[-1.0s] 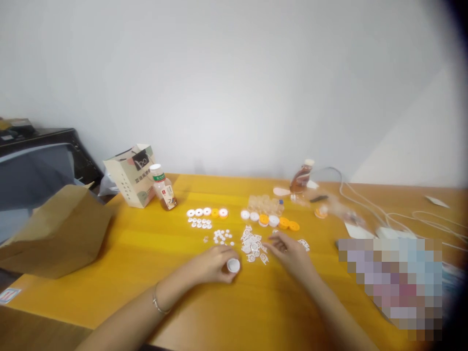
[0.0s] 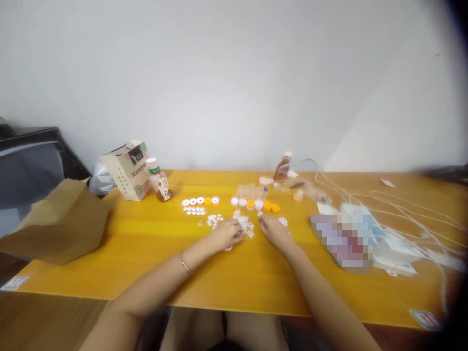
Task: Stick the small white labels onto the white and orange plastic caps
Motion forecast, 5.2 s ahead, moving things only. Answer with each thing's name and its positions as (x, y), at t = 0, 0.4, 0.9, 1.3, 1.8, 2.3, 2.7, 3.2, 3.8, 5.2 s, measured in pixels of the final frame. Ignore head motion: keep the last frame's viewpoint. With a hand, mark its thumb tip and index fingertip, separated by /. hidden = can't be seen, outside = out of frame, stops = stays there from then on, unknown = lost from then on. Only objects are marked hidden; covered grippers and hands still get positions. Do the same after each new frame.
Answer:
small white plastic piece: (260, 216) (250, 216) (236, 222) stops
small white plastic piece: hidden (241, 227) (232, 221) (231, 221) (232, 222) (232, 221) (233, 223) (232, 221) (234, 217) (232, 220)
left hand: (244, 239)/(241, 236) (241, 233)/(241, 236) (231, 221)/(231, 221) (231, 221)/(231, 222) (232, 222)/(231, 223) (231, 221)/(231, 221) (233, 223)/(233, 222) (235, 223)/(235, 218) (233, 221)/(235, 216) (232, 222)/(232, 222)
right hand: (263, 223)/(258, 224) (250, 220)/(246, 214) (235, 220)/(233, 219) (237, 223)/(235, 221) (235, 225)/(236, 222) (235, 226)/(235, 222) (234, 226)/(235, 226) (235, 226)/(232, 222) (239, 221)/(240, 217) (237, 224)/(236, 220)

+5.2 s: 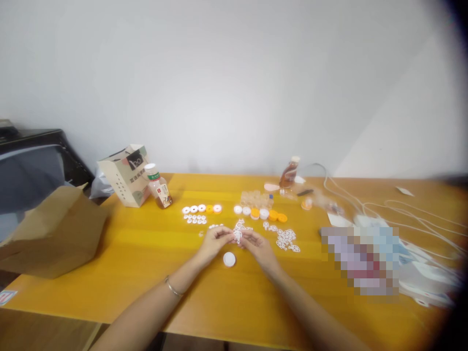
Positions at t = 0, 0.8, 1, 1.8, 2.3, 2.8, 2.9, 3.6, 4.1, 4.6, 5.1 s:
round white and orange plastic cap: (229, 259) (229, 259) (229, 259) (229, 259) (229, 259) (229, 259) (229, 258) (234, 252) (234, 251) (236, 243) (240, 239)
small white plastic piece: (239, 234) (238, 235) (238, 235) (238, 235) (237, 235) (229, 233) (229, 235) (232, 248) hidden hidden hidden
small white plastic piece: (235, 233) (235, 234) (236, 234) (236, 234) (235, 234) (228, 231) (228, 233) (231, 247) hidden hidden hidden
left hand: (235, 235)/(235, 235) (234, 235)/(232, 236) (235, 235)/(234, 232) (236, 236)/(237, 231) (236, 236)/(236, 233) (229, 232)/(228, 230) (229, 235)/(228, 232) (233, 248)/(233, 250) (232, 249)/(234, 252) (234, 234)/(235, 229) (247, 202)/(247, 201)
right hand: (240, 238)/(240, 233) (239, 239)/(239, 234) (239, 239)/(238, 234) (239, 238)/(239, 236) (239, 239)/(238, 236) (228, 267)/(230, 249) (228, 266)/(228, 254) (231, 255)/(229, 248) (231, 256)/(229, 248) (235, 248)/(233, 239) (237, 245)/(238, 234)

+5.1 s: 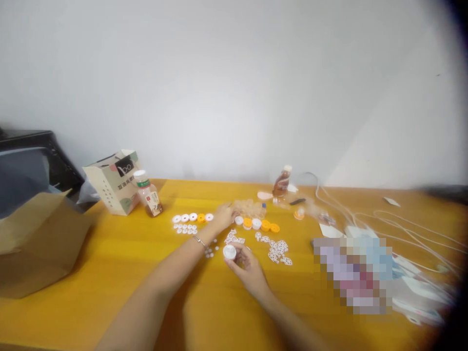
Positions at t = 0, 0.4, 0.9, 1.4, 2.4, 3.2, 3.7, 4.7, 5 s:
round white and orange plastic cap: (230, 253) (230, 252) (231, 250) (230, 252) (226, 257) (227, 258) (224, 260) (225, 264) (223, 268)
clear plastic dome cover: (236, 208) (235, 210) (220, 232) (225, 244) (226, 248) (226, 249) (225, 251) (225, 254) (222, 258)
left hand: (239, 211)/(239, 210) (236, 211)/(237, 209) (216, 231)/(218, 223) (225, 247)/(226, 237) (222, 248)/(228, 240) (225, 250)/(224, 243) (223, 250)/(228, 242) (223, 248)/(228, 245) (221, 251)/(230, 245)
right hand: (227, 258)/(229, 245) (227, 258)/(229, 245) (228, 254)/(229, 242) (226, 256)/(226, 243) (228, 259)/(224, 259) (224, 261)/(221, 252) (226, 261)/(222, 261) (226, 262)/(220, 255) (228, 263)/(220, 257)

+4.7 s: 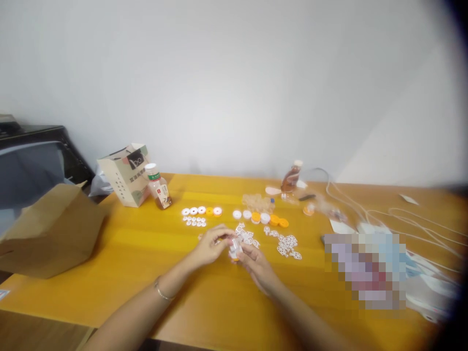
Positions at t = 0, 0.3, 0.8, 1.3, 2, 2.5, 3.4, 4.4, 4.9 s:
round white and orange plastic cap: (235, 254) (233, 258) (237, 246) (238, 241) (241, 243) (240, 244) (239, 244) (258, 229) (285, 221)
clear plastic dome cover: (235, 246) (233, 249) (236, 238) (236, 235) (238, 237) (238, 237) (238, 238) (255, 226) (284, 218)
left hand: (233, 240)/(238, 237) (232, 242)/(240, 237) (236, 248)/(237, 231) (239, 242)/(238, 237) (240, 244)/(242, 237) (241, 245)/(242, 239) (242, 243)/(242, 231) (248, 272)/(244, 235) (244, 334)/(259, 287)
right hand: (237, 253)/(231, 246) (239, 254)/(230, 249) (242, 246)/(241, 240) (243, 241)/(242, 241) (240, 239)/(238, 240) (242, 237)/(241, 241) (247, 238)/(247, 236) (262, 226)/(261, 226) unknown

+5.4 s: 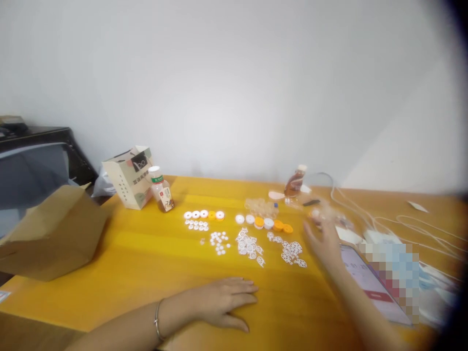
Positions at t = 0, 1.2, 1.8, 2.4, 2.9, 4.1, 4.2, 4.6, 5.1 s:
small white plastic wheel: (187, 222) (187, 222) (229, 265) (229, 266) (229, 266) hidden hidden hidden hidden
white plastic cap with center hole: (188, 214) (188, 214) (188, 214) (187, 214) (186, 212) (228, 265) stops
left hand: (247, 339)/(262, 300) (188, 221)/(189, 222) (232, 268)/(231, 264) (187, 218)/(190, 213) (187, 215)/(187, 211) (218, 255)/(223, 244) (210, 241)/(214, 236) (201, 241)/(202, 241) (203, 242)/(205, 244)
right hand: (297, 231)/(298, 228) (252, 283)/(260, 295) (252, 283)/(260, 294) (253, 282)/(260, 294) (253, 282)/(261, 293) (253, 281)/(261, 293) (253, 279)/(261, 292) (235, 270)/(236, 261) (234, 272)/(233, 259)

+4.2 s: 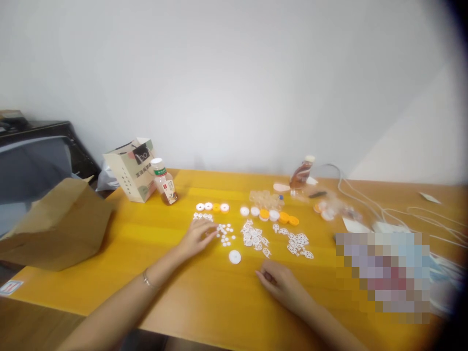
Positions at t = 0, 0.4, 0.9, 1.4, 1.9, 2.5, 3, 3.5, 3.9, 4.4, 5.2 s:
tiny white plastic peg: hidden hidden hidden hidden hidden (210, 232) (216, 234) (231, 252) (233, 254) (235, 253) (237, 252)
left hand: (216, 233)/(219, 228) (207, 233)/(208, 233) (208, 234)/(210, 236) (207, 234)/(208, 236) (206, 234)/(208, 235) (207, 234)/(211, 233) (215, 236)/(214, 237) (232, 252)/(234, 255) (233, 254)/(235, 256) (233, 258)/(239, 258) (231, 260)/(241, 256)
right hand: (260, 270)/(268, 283) (242, 261)/(242, 252) (241, 263)/(239, 251) (242, 262)/(240, 252) (242, 262)/(239, 255) (242, 261)/(239, 255) (240, 263)/(237, 249) (240, 264)/(235, 249) (240, 264)/(236, 248) (240, 263)/(238, 248) (242, 261)/(236, 253)

